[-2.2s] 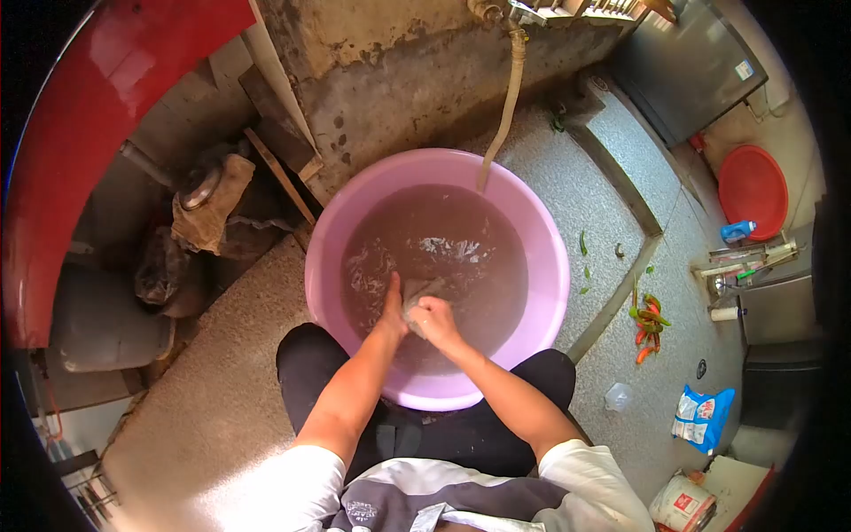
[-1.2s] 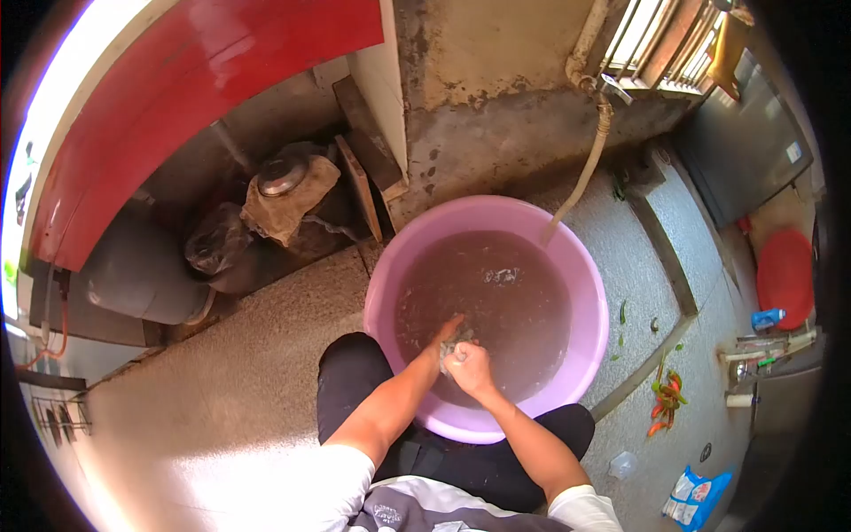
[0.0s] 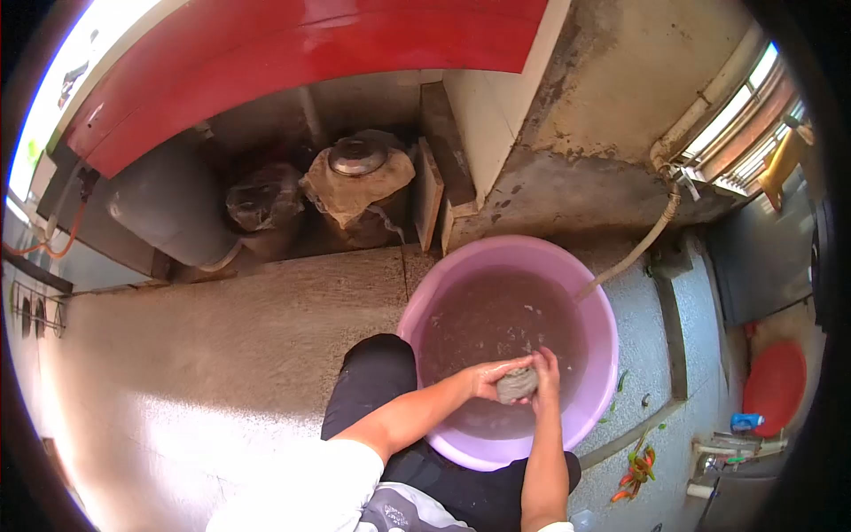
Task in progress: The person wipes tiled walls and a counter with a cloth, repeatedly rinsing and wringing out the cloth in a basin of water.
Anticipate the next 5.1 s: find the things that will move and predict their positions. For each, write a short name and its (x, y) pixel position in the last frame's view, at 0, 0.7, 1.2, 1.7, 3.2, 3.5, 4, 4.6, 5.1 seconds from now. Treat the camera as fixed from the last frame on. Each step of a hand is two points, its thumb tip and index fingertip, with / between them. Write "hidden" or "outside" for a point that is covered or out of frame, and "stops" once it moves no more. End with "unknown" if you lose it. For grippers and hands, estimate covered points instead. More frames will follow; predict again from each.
gray cloth: (516, 384) (515, 387) (530, 384) (536, 386) (247, 75) (115, 152) (169, 97) (142, 133) (70, 141)
left hand: (525, 354)/(535, 377) (507, 397)/(506, 387) (547, 384)/(542, 391) (527, 403)/(523, 398) (243, 110)/(217, 90) (139, 139)/(113, 153) (175, 114)/(155, 109) (159, 137)/(129, 141) (86, 131)/(73, 150)
right hand: (535, 359)/(537, 354) (519, 371)/(521, 366) (557, 356)/(547, 340) (541, 366)/(543, 363) (529, 366)/(525, 362) (530, 365)/(526, 361) (525, 367)/(522, 363) stops

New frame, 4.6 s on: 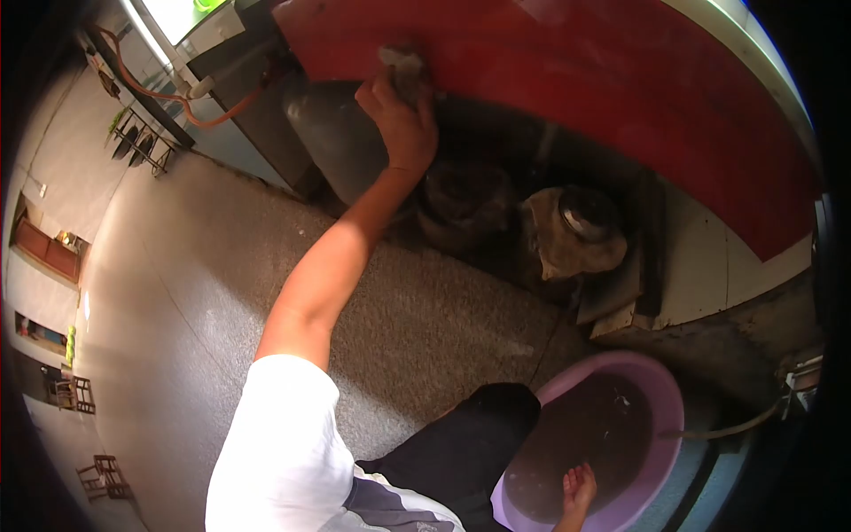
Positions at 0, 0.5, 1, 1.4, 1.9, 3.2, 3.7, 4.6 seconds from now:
gray cloth: (403, 69) (281, 18) (272, 28) (299, 103) (642, 408) (558, 462) stops
left hand: (424, 88)/(380, 67) (311, 19)/(281, 29) (293, 30)/(265, 17) (336, 84)/(323, 78) (640, 382)/(655, 400) (571, 443)/(572, 431) (577, 441)/(576, 456) (571, 443)/(572, 454)
right hand: (588, 469)/(587, 463) (587, 471)/(586, 465) (587, 468)/(586, 464) (593, 467)/(592, 461) (618, 473)/(616, 460) (567, 465)/(564, 459) (565, 465)/(573, 458) (569, 467)/(576, 462)

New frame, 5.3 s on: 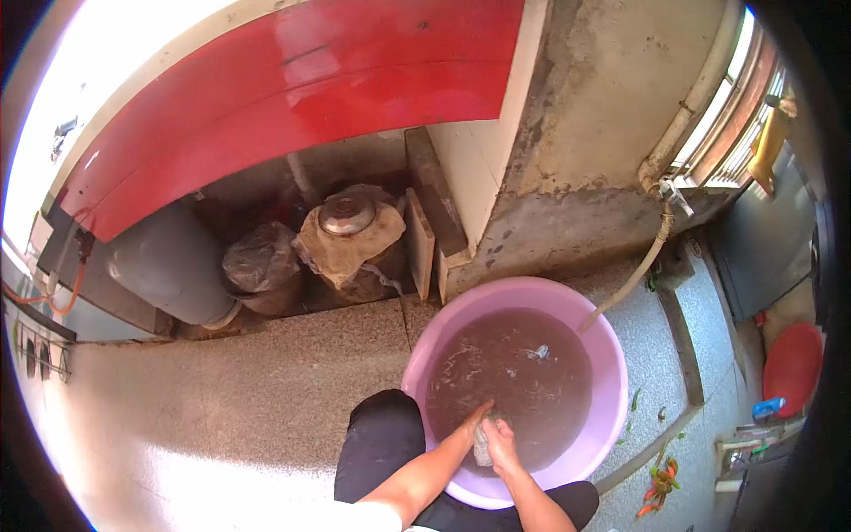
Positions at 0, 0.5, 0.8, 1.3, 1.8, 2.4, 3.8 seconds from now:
gray cloth: (483, 443) (508, 398) (483, 435) (513, 396) (485, 407) (541, 446) hidden
left hand: (489, 398)/(493, 410) (489, 394)/(489, 396) (487, 392)/(496, 403) (480, 387)/(478, 380) (482, 401)/(489, 411) (542, 417)/(553, 441) unknown
right hand: (489, 420)/(486, 421) (525, 418)/(531, 410) (486, 426)/(480, 432) (548, 418)/(571, 399) (501, 432)/(507, 420) (555, 438)/(546, 425) unknown

